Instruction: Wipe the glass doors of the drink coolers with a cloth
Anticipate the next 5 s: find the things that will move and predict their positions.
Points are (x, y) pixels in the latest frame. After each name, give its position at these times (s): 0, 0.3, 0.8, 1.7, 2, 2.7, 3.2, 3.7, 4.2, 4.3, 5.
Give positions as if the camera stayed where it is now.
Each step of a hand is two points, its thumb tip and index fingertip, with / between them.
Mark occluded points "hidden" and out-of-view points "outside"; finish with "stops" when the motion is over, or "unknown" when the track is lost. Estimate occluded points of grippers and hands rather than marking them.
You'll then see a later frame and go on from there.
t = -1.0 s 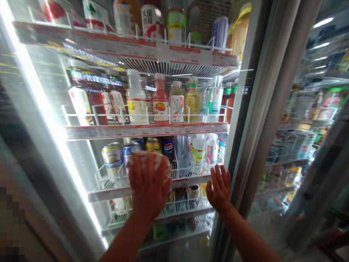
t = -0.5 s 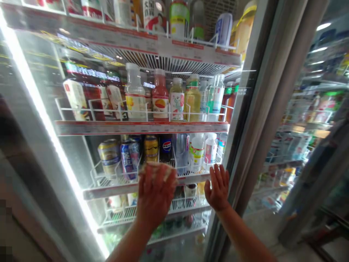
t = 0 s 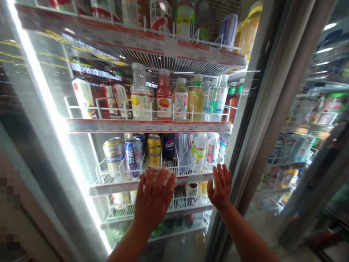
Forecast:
beige cleaning cloth: (158, 180) (110, 160) (134, 167) (149, 167) (119, 156) (154, 177) (146, 154) (154, 137) (142, 134) (144, 138) (160, 142)
left hand: (166, 183)/(167, 170) (141, 170)/(130, 155) (155, 176)/(149, 162) (166, 177)/(165, 162) (148, 169)/(141, 154) (164, 182)/(165, 168) (163, 165)/(161, 148) (171, 153)/(173, 134) (168, 153)/(165, 133) (171, 156)/(167, 137) (173, 156)/(177, 138)

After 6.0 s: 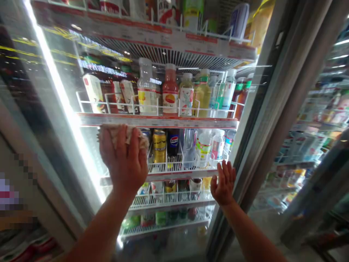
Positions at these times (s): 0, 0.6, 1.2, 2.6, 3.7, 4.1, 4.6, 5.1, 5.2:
beige cleaning cloth: (123, 139) (174, 167) (175, 162) (179, 168) (175, 166) (172, 177) (165, 182) (193, 177) (211, 165)
left hand: (152, 154)/(147, 136) (170, 217)/(166, 181) (125, 189)/(114, 176) (126, 192)/(115, 179) (132, 193)/(125, 180) (129, 191)/(116, 179) stops
right hand: (214, 176)/(219, 166) (170, 190)/(166, 175) (162, 176)/(159, 163) (170, 173)/(170, 161) (168, 173)/(164, 161) (169, 180)/(161, 171) (161, 191)/(149, 182) (186, 184)/(185, 174) (201, 173)/(210, 161)

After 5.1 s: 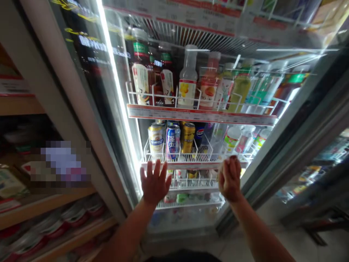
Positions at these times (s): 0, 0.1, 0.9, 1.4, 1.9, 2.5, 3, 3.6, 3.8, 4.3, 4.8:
beige cleaning cloth: (230, 167) (250, 158) (257, 165) (242, 157) (215, 162) (204, 168) (233, 170) (260, 167) (271, 152) (246, 146) (211, 150)
right hand: (220, 172)/(225, 164) (236, 163)/(251, 155) (248, 167)/(266, 159) (230, 165)/(241, 154) (205, 172)/(205, 162) (197, 179)/(192, 168) (223, 175)/(232, 167) (252, 168)/(267, 159) (259, 157)/(278, 146) (237, 150)/(252, 136) (205, 157)/(207, 144)

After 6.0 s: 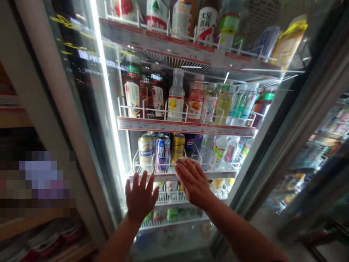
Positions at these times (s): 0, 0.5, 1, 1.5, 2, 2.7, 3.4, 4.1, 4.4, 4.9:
beige cleaning cloth: (187, 167) (213, 171) (246, 161) (246, 151) (216, 142) (176, 153) (149, 151) (184, 124) (200, 139) (163, 119)
left hand: (157, 185)/(154, 177) (159, 161)/(154, 146) (159, 161)/(153, 147) (159, 161)/(153, 148) (160, 162)/(154, 148) (180, 178)/(181, 160) (160, 156)/(156, 139) (192, 145)/(201, 126) (202, 154)/(214, 139) (175, 141)/(177, 119)
right hand: (187, 174)/(181, 162) (207, 175)/(210, 164) (238, 165)/(250, 155) (236, 159)/(248, 147) (205, 157)/(212, 143) (186, 173)/(193, 151) (214, 176)/(222, 167) stops

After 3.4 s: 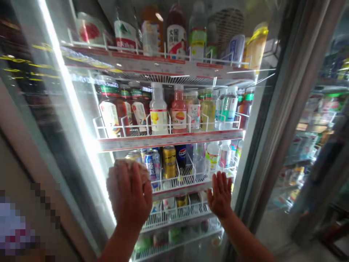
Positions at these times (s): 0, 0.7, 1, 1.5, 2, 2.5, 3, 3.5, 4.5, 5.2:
beige cleaning cloth: (128, 175) (164, 139) (185, 151) (138, 138) (130, 109) (119, 120) (158, 164) (185, 156) (250, 143) (219, 145)
left hand: (144, 176)/(133, 161) (177, 159)/(180, 140) (189, 167)/(199, 150) (156, 158)/(153, 136) (160, 134)/(155, 108) (150, 143)/(142, 113) (125, 205)/(110, 169) (124, 186)/(113, 156) (127, 185)/(109, 152) (125, 186)/(109, 153)
right hand: (209, 187)/(214, 176) (210, 187)/(214, 177) (211, 188)/(214, 177) (211, 188)/(214, 178) (211, 189)/(215, 179) (210, 190)/(215, 179) (152, 184)/(145, 167) (178, 171)/(177, 154) (242, 162)/(237, 144) (216, 161)/(206, 145)

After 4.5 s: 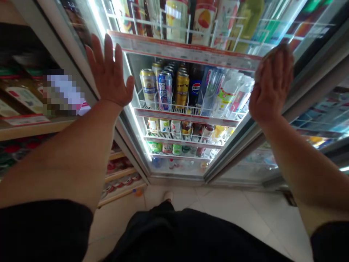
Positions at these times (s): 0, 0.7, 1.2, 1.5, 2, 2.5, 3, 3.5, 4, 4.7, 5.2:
beige cleaning cloth: (275, 65) (234, 58) outside (215, 28) (226, 5) (240, 0) (213, 26) (182, 63) (207, 45) (169, 21) (188, 34)
right hand: (252, 92)/(258, 68) (224, 80)/(220, 56) (232, 44)/(234, 9) (211, 56)/(203, 25) (208, 55)/(200, 13) (213, 55)/(209, 12) (203, 61)/(192, 27) (191, 75)/(171, 59) (210, 66)/(196, 37) (172, 58)/(151, 22) (189, 56)/(180, 20)

